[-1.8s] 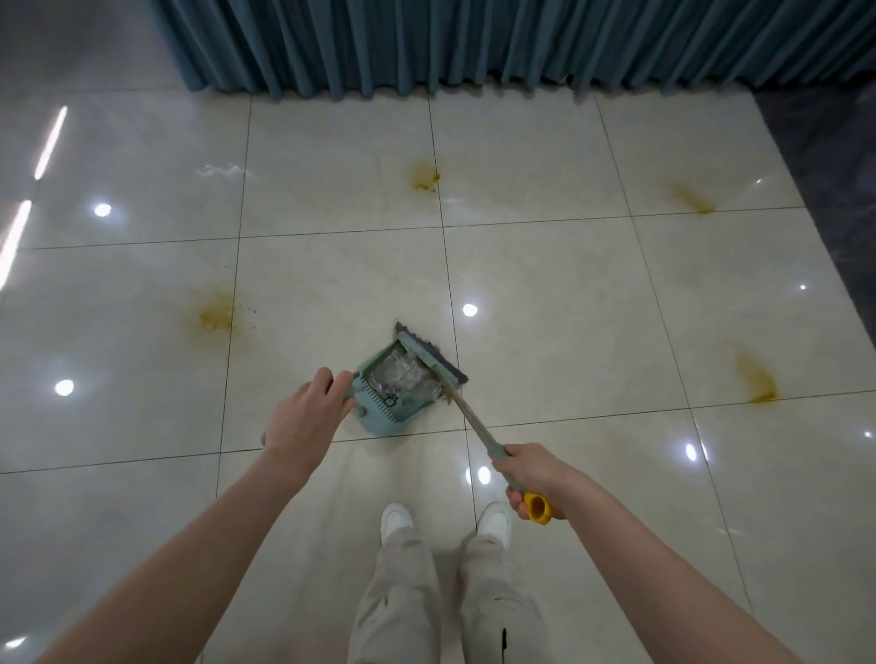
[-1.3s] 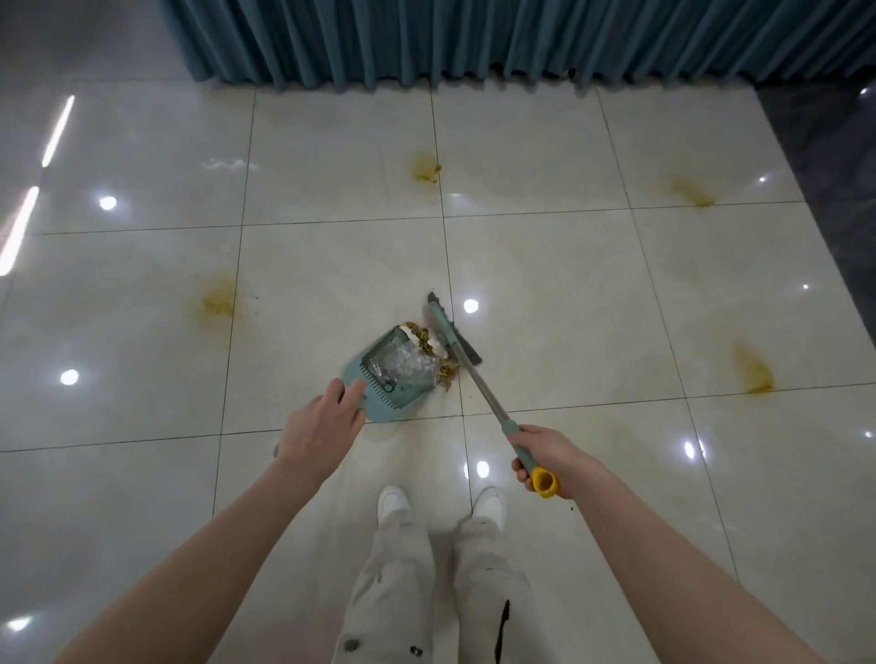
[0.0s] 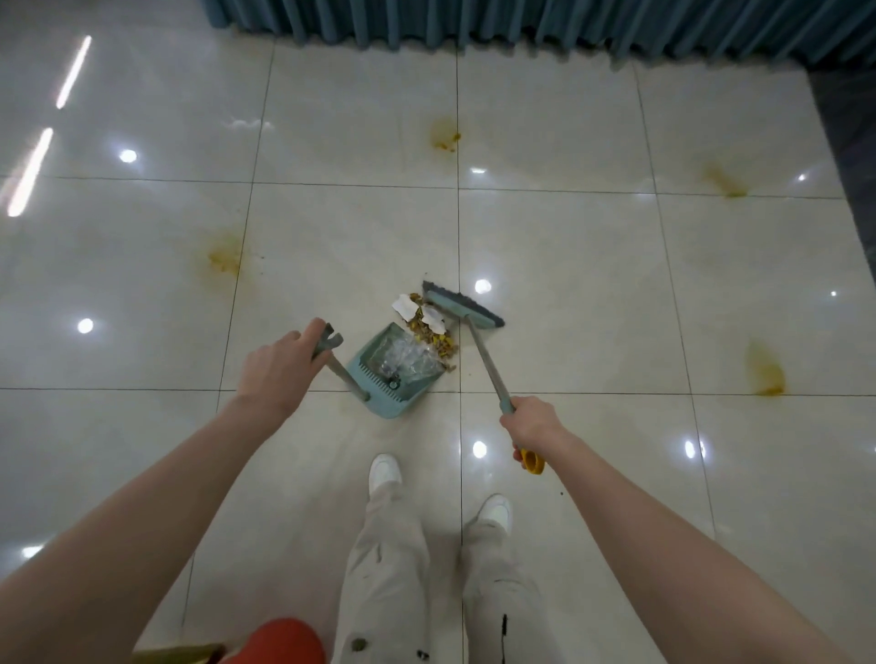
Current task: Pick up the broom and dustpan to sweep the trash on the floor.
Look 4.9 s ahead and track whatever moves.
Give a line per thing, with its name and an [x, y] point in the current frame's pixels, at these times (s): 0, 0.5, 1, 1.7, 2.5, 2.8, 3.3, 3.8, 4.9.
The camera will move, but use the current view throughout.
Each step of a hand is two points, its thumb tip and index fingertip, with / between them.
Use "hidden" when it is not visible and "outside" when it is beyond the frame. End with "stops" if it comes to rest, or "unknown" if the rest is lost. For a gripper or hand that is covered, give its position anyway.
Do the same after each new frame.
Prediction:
teal broom with yellow handle tip: [478, 340] [455, 372] [482, 318] [467, 376] [519, 378] [502, 394] [494, 377] [497, 377] [444, 336]
teal long-handled dustpan: [387, 376] [388, 383] [389, 380] [396, 383] [401, 396] [403, 398] [401, 403] [395, 397] [364, 458]
trash pile of paper, plastic and food scraps: [418, 344] [406, 362] [414, 352] [409, 372] [418, 381] [417, 382] [418, 390] [408, 383] [376, 449]
left hand: [331, 345]/[318, 333] [327, 367]/[327, 343] [334, 355]/[327, 342] [341, 353]/[331, 340] [344, 366]/[334, 356] [351, 367]/[340, 357] [345, 376]/[334, 364] [344, 367]/[332, 355] [276, 467]/[259, 451]
right hand: [513, 417]/[507, 412] [546, 485]/[528, 469] [580, 440]/[568, 404] [594, 507]/[565, 474] [623, 523]/[607, 487] [614, 554]/[591, 509] [622, 528]/[604, 487] [583, 517]/[566, 488] [551, 397]/[538, 381]

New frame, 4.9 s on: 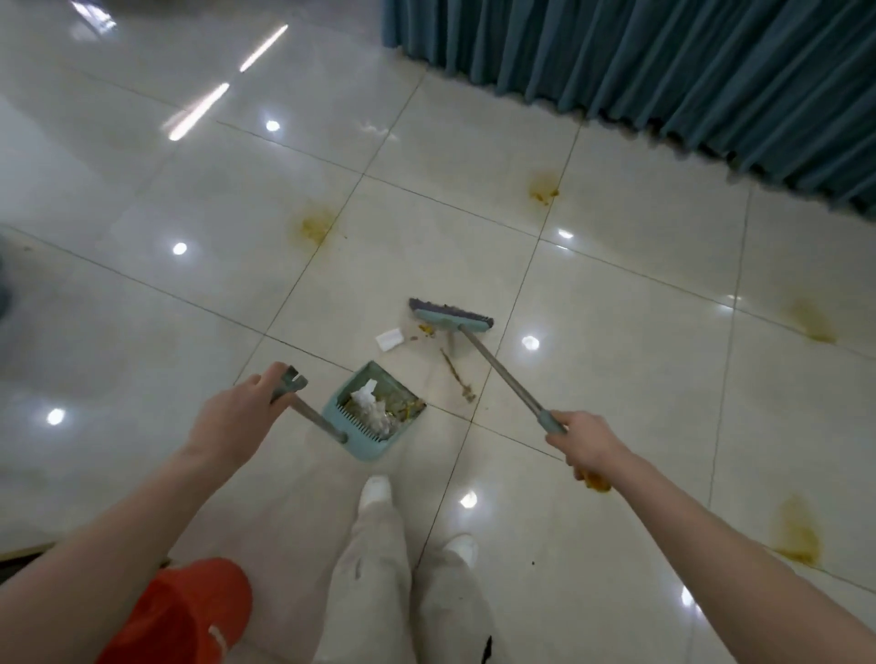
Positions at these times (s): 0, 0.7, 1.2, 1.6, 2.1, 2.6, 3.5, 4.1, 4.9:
teal broom with yellow handle tip: [475, 342] [424, 373] [439, 349] [441, 316] [462, 404] [527, 419] [424, 448] [485, 421] [452, 471]
teal long-handled dustpan: [365, 416] [333, 416] [332, 405] [341, 386] [348, 413] [360, 463] [325, 483] [366, 473] [379, 479]
trash pile of paper, plastic and food scraps: [379, 409] [345, 397] [345, 397] [345, 397] [345, 397] [370, 452] [371, 450] [371, 450] [394, 453]
left hand: [292, 390]/[284, 372] [251, 388]/[244, 373] [248, 375]/[243, 359] [255, 361]/[249, 344] [256, 386]/[250, 370] [268, 430]/[260, 415] [264, 444]/[258, 429] [306, 432]/[299, 418] [322, 444]/[313, 432]
right hand: [552, 432]/[546, 415] [553, 456]/[534, 445] [554, 461]/[545, 438] [502, 396]/[495, 390] [563, 535]/[551, 509] [580, 529]/[571, 522] [461, 568]/[457, 555] [516, 508]/[516, 506] [556, 591]/[541, 574]

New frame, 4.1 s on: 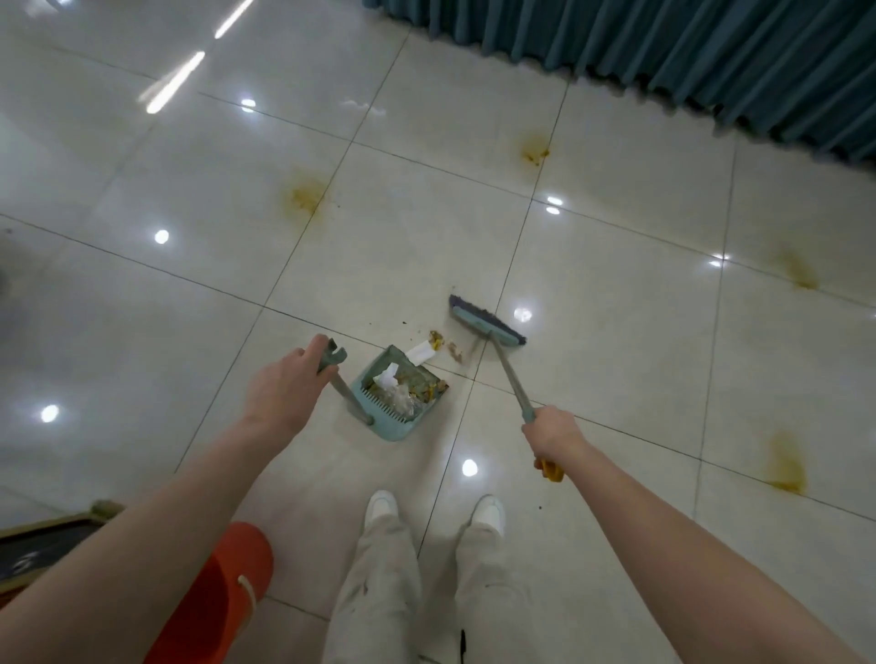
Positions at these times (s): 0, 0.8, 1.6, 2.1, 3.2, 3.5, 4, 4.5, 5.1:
teal broom with yellow handle tip: [500, 352] [472, 394] [462, 427] [490, 374] [546, 421] [553, 451] [523, 506] [525, 407] [482, 394]
teal long-handled dustpan: [391, 398] [404, 402] [389, 417] [377, 431] [417, 464] [439, 498] [436, 532] [433, 516] [435, 495]
trash pile of paper, plastic and food scraps: [400, 389] [412, 389] [395, 408] [387, 417] [416, 443] [435, 474] [431, 502] [432, 493] [435, 478]
left hand: [333, 361]/[324, 350] [349, 371]/[338, 361] [333, 391]/[324, 381] [312, 415]/[302, 399] [354, 448]/[342, 435] [370, 491]/[356, 478] [374, 508]/[360, 495] [377, 510]/[361, 493] [368, 522]/[352, 503]
right hand: [533, 427]/[533, 428] [577, 489]/[561, 479] [573, 540]/[554, 537] [565, 473]/[554, 468] [642, 521]/[624, 515] [664, 564]/[640, 549] [664, 629]/[638, 600] [613, 491]/[595, 481] [597, 464]/[575, 458]

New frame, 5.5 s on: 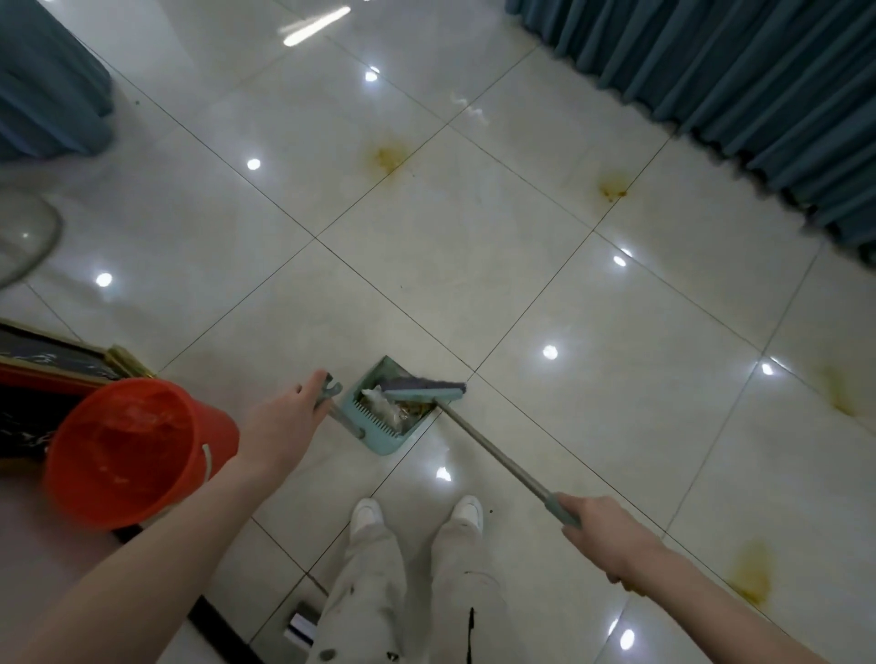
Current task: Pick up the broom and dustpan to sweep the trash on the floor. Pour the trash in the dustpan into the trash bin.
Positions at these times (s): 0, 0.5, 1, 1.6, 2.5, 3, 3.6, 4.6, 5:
teal broom with yellow handle tip: [450, 412] [489, 403] [480, 394] [460, 413] [448, 326] [452, 389] [445, 419] [439, 354] [386, 333]
teal long-handled dustpan: [382, 412] [380, 420] [380, 420] [381, 416] [381, 393] [378, 407] [364, 416] [363, 420] [332, 460]
trash pile of paper, plastic and food scraps: [387, 408] [387, 408] [387, 408] [387, 408] [388, 388] [385, 400] [372, 410] [365, 410] [334, 446]
left hand: [330, 398]/[321, 382] [332, 401]/[324, 387] [329, 400]/[321, 387] [330, 398]/[321, 385] [335, 388]/[324, 373] [335, 393]/[326, 378] [334, 392]/[321, 382] [274, 455]/[248, 438] [235, 520]/[201, 513]
right hand: [577, 523]/[551, 508] [586, 523]/[567, 519] [589, 527]/[569, 515] [583, 536]/[562, 515] [532, 411]/[517, 408] [581, 507]/[563, 487] [545, 531]/[528, 529] [578, 397]/[557, 384] [516, 342]/[499, 332]

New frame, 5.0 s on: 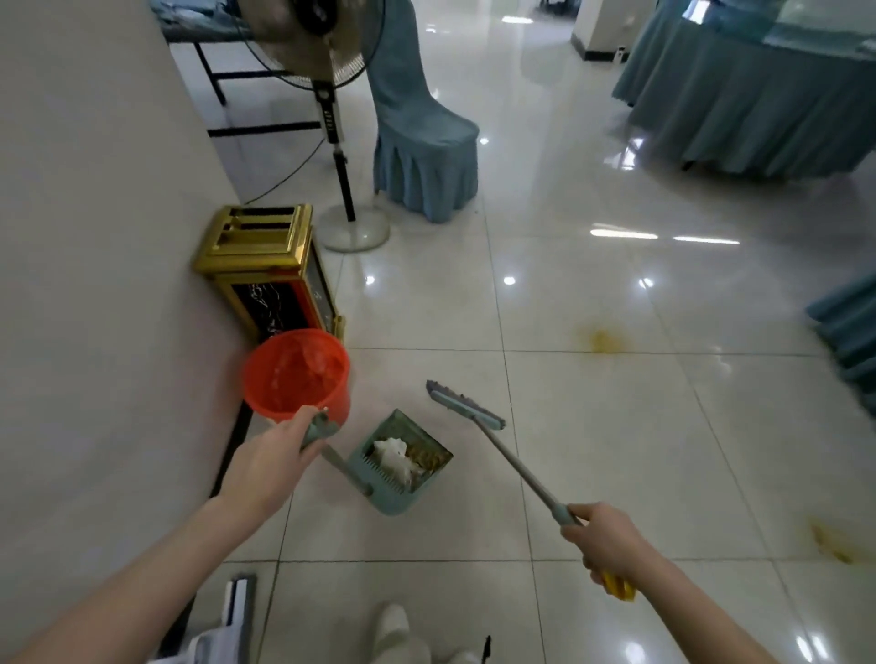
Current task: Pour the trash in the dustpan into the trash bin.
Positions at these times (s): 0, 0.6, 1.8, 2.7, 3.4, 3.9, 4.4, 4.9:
teal broom with yellow handle tip: [487, 433] [492, 396] [659, 504] [712, 596] [675, 532] [610, 431] [579, 340] [543, 301]
teal long-handled dustpan: [391, 465] [417, 459] outside outside outside [576, 561] [570, 450] [520, 430]
trash pile of paper, plastic and food scraps: [400, 460] [421, 451] outside outside outside [577, 551] [572, 437] [536, 417]
left hand: [327, 440]/[319, 420] [357, 470]/[335, 456] outside outside outside [513, 619]/[484, 597] [496, 473]/[466, 455] [451, 411]/[427, 389]
right hand: [570, 525]/[565, 510] [581, 432]/[573, 427] [749, 539]/[745, 537] [863, 595]/[830, 587] [802, 544]/[768, 526] [685, 423]/[678, 424] [638, 341]/[644, 351] [618, 304]/[604, 308]

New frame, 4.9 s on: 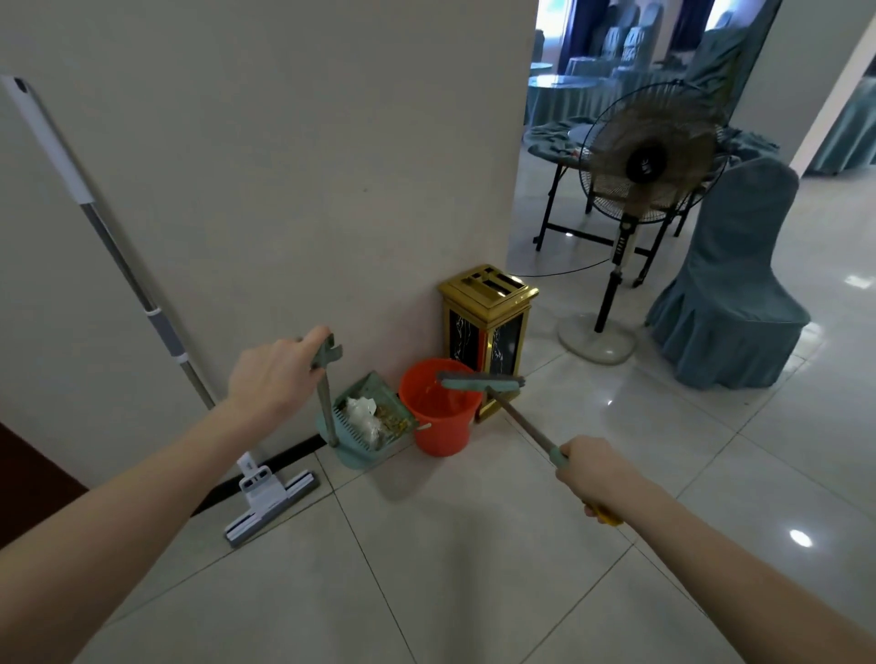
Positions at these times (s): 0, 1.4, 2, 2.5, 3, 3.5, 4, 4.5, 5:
teal broom with yellow handle tip: [504, 404] [538, 348] [526, 351] [524, 343] [520, 343] [499, 345] [520, 355] [488, 350] [510, 360]
teal long-handled dustpan: [360, 423] [456, 333] [449, 329] [450, 331] [448, 325] [449, 328] [449, 331] [448, 330] [455, 332]
trash pile of paper, plastic and food scraps: [368, 420] [467, 336] [462, 339] [463, 341] [461, 334] [465, 344] [459, 346] [466, 352] hidden
left hand: [320, 357]/[320, 337] [435, 404]/[467, 391] [448, 363]/[473, 360] [442, 360]/[466, 361] [443, 354]/[469, 357] [440, 358]/[466, 360] [442, 352]/[468, 356] stops
right hand: [572, 466]/[570, 467] [602, 390]/[597, 394] [590, 395]/[584, 399] [588, 388]/[583, 389] [578, 393]/[574, 396] [550, 403]/[536, 405] [584, 411]/[574, 411] [557, 411]/[541, 404] [592, 414]/[571, 410]

